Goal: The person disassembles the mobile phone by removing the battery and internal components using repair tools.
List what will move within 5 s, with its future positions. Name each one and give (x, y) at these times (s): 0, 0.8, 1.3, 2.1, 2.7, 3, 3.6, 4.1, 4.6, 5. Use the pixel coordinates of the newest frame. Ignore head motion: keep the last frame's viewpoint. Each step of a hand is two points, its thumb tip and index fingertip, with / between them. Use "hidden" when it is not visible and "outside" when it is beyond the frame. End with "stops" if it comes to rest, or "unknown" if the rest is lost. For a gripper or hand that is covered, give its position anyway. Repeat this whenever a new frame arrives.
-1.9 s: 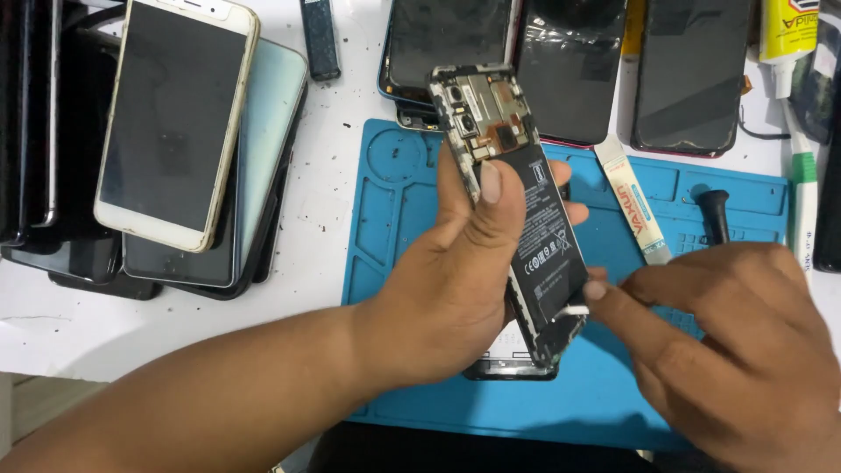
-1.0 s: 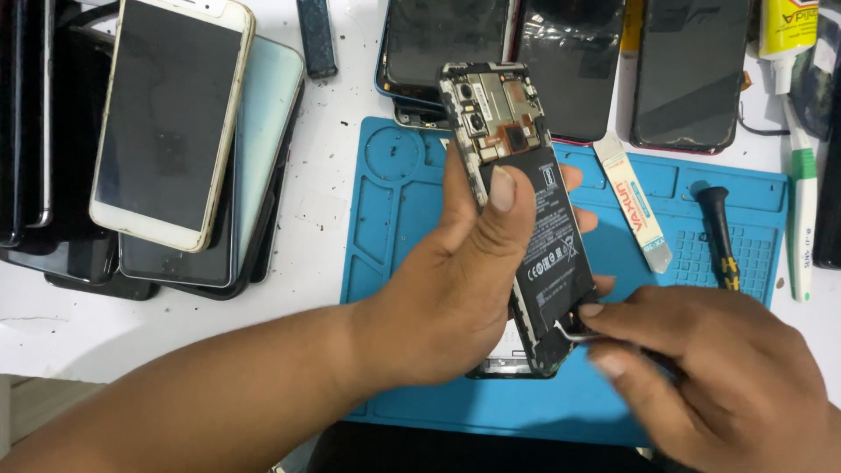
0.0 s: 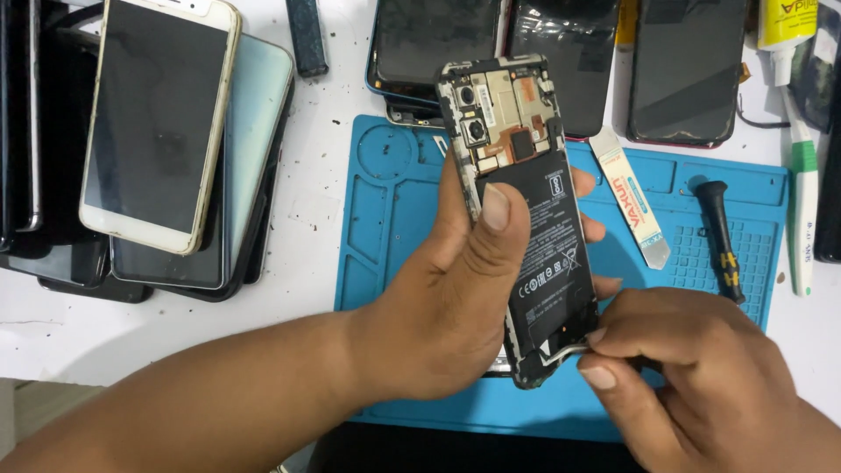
opened phone with exposed battery: (523, 218) (540, 240) (552, 247) (540, 236) (506, 189) (524, 208) (505, 205) (502, 200) stops
curved metal tweezers: (578, 348) (568, 393) (563, 415) (555, 394) (582, 387) (596, 384) (552, 343) (591, 344) (573, 333) (560, 325)
white battery adhesive strip: (545, 349) (536, 368) (536, 385) (529, 373) hidden hidden hidden hidden hidden hidden
left hand: (506, 203)/(552, 158) (516, 190)/(566, 153) (523, 200)/(582, 168) (520, 198)/(575, 178) (470, 143)/(529, 122) (498, 174)/(562, 167) (476, 178)/(541, 140) (476, 163)/(533, 138) (485, 154)/(530, 132) (477, 150)/(536, 129)
right hand: (601, 362)/(609, 329) (601, 379)/(572, 368) (553, 389)/(567, 385) (548, 409)/(560, 367) (585, 464)/outside (584, 390)/(585, 343) (574, 351)/(559, 327) (609, 352)/(569, 289) (646, 321)/(617, 295) (658, 247)/(717, 158)

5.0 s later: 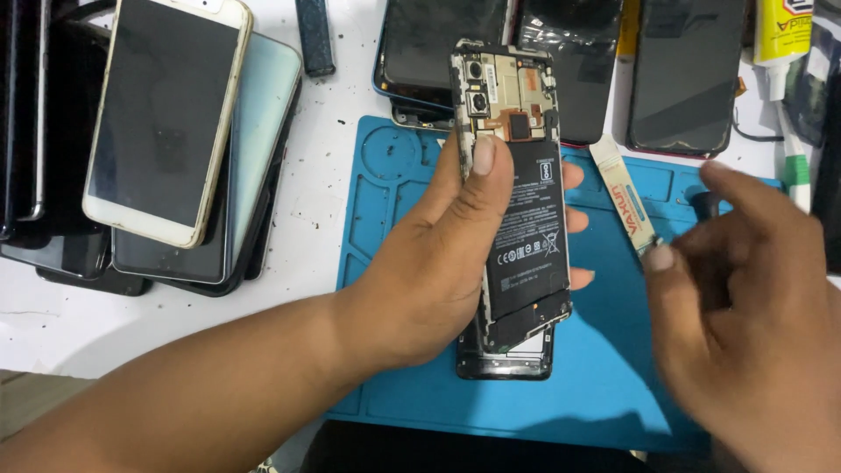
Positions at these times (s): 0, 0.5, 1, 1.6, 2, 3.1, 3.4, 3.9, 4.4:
opened phone with exposed battery: (516, 197) (494, 182) (480, 158) (534, 204) (517, 191) (505, 160) (529, 172) (560, 215) (513, 188)
curved metal tweezers: (567, 328) (551, 318) (546, 301) (544, 338) (563, 335) (532, 290) (538, 311) (548, 345) (549, 304)
left hand: (494, 152)/(547, 134) (459, 140)/(524, 124) (468, 167)/(491, 86) (520, 184)/(540, 121) (485, 144)/(539, 129) (492, 184)/(477, 71) (515, 172)/(509, 63) (539, 168)/(523, 133) (483, 159)/(531, 116)
right hand: (661, 253)/(720, 168) (579, 356)/(562, 322) (570, 338)/(555, 324) (582, 377)/(557, 329) (613, 359)/(568, 310) (580, 329)/(549, 309) (580, 344)/(551, 294) (574, 340)/(560, 324) (578, 337)/(568, 324)

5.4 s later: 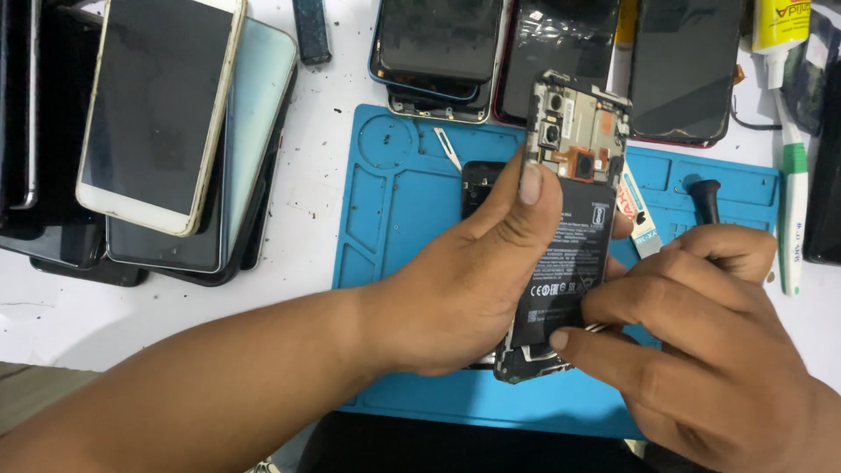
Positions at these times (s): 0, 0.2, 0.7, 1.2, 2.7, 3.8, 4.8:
opened phone with exposed battery: (569, 226) (573, 230) (547, 208) (553, 206) (540, 200) (563, 228) (576, 238)
curved metal tweezers: (589, 328) (587, 333) (562, 322) (549, 339) (552, 322) (543, 363) (551, 402)
white battery adhesive strip: (527, 352) (527, 355) (524, 330) (529, 335) (525, 323) (523, 348) (527, 374)
left hand: (536, 172)/(613, 187) (541, 175)/(621, 186) (516, 167)/(572, 152) (523, 177)/(577, 148) (509, 168)/(578, 147) (531, 169)/(609, 182) (553, 181)/(626, 214)
right hand: (601, 331)/(556, 348) (595, 341)/(555, 354) (612, 333)/(581, 316) (594, 369)/(559, 332) (574, 353)/(574, 333) (530, 380)/(563, 361) (538, 398)/(561, 393)

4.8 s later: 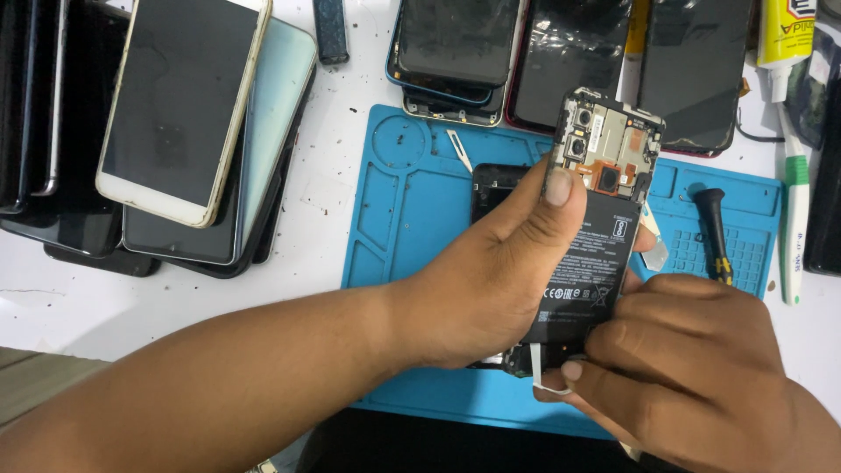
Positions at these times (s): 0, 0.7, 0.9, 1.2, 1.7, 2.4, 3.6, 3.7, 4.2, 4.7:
opened phone with exposed battery: (590, 230) (584, 218) (582, 214) (577, 210) (573, 205) (560, 190) (559, 184) (561, 194) (565, 200) (512, 159)
curved metal tweezers: (560, 392) (556, 420) (555, 435) (555, 456) (556, 439) (557, 419) (539, 303) (541, 329) (540, 401) hidden
white battery adhesive strip: (536, 364) (534, 375) (532, 380) (531, 390) (527, 395) (528, 361) (521, 303) (524, 316) (523, 355) hidden
left hand: (573, 171)/(638, 209) (558, 165)/(625, 166) (556, 164)/(621, 170) (554, 162)/(621, 163) (548, 148)/(612, 162) (534, 143)/(598, 143) (531, 146)/(592, 132) (537, 151)/(601, 146) (538, 151)/(604, 158) (456, 95)/(571, 122)
right hand: (546, 387)/(570, 382) (538, 408)/(560, 405) (534, 431)/(552, 416) (545, 417)/(599, 430) (549, 437)/(592, 445) (571, 401)/(545, 403) (597, 316)/(560, 298) (548, 345)/(557, 326) (522, 412)/(551, 390) (540, 430)/(576, 453)

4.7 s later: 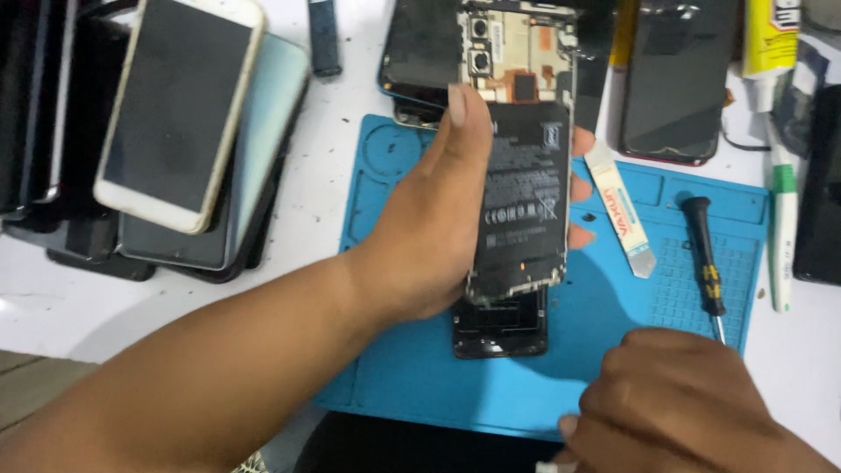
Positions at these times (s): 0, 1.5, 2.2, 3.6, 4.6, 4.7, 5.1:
opened phone with exposed battery: (522, 155) (542, 181) (557, 203) (543, 197) (539, 200) (542, 203) (548, 207)
curved metal tweezers: hidden (538, 303) (553, 338) (580, 321) (569, 313) (578, 321) (561, 325)
left hand: (470, 91)/(580, 120) (516, 172)/(505, 85) (523, 161)/(597, 139) (509, 149)/(573, 140) (512, 150)/(565, 133) (517, 154)/(555, 118) (542, 169)/(550, 102)
right hand: (546, 424)/(581, 448) (561, 326)/(554, 315) (574, 359)/(562, 337) (579, 345)/(585, 313) (571, 338)/(579, 298) (567, 339)/(573, 305) (594, 322)/(563, 311)

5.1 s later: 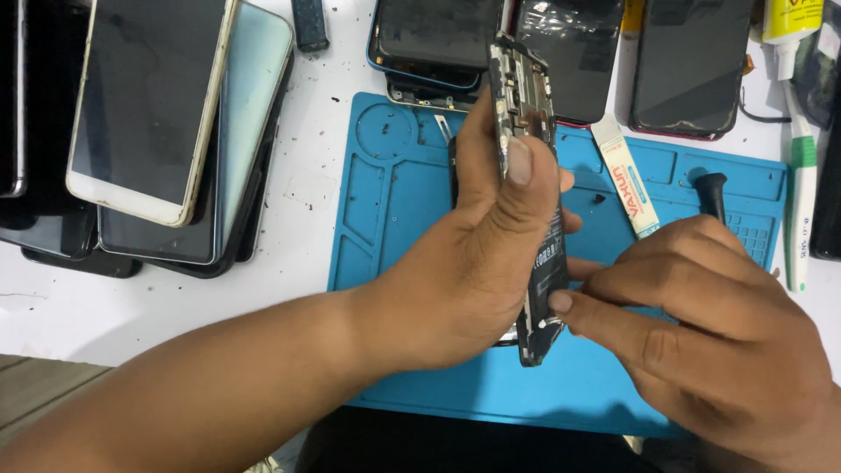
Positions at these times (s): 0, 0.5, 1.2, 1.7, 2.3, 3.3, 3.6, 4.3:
opened phone with exposed battery: (536, 197) (534, 203) (531, 196) (538, 205) (548, 199) (556, 196) (559, 196) (536, 191)
curved metal tweezers: (555, 319) (574, 319) (570, 323) (567, 324) (568, 350) (559, 345) (562, 353) (571, 380)
white battery adhesive strip: (543, 323) (550, 322) (547, 312) (547, 333) (549, 346) (534, 340) (541, 344) (535, 351)
left hand: (524, 157)/(537, 81) (528, 147)/(559, 133) (519, 145)/(554, 148) (521, 147)/(558, 121) (528, 166)/(582, 143) (525, 173)/(586, 146) (530, 168)/(594, 142) (493, 152)/(577, 125)
right hand: (589, 315)/(555, 304) (609, 329)/(590, 296) (582, 340)/(577, 309) (598, 329)/(585, 311) (606, 347)/(590, 333) (605, 345)/(562, 329) (612, 349)/(574, 343) (602, 368)/(542, 323)

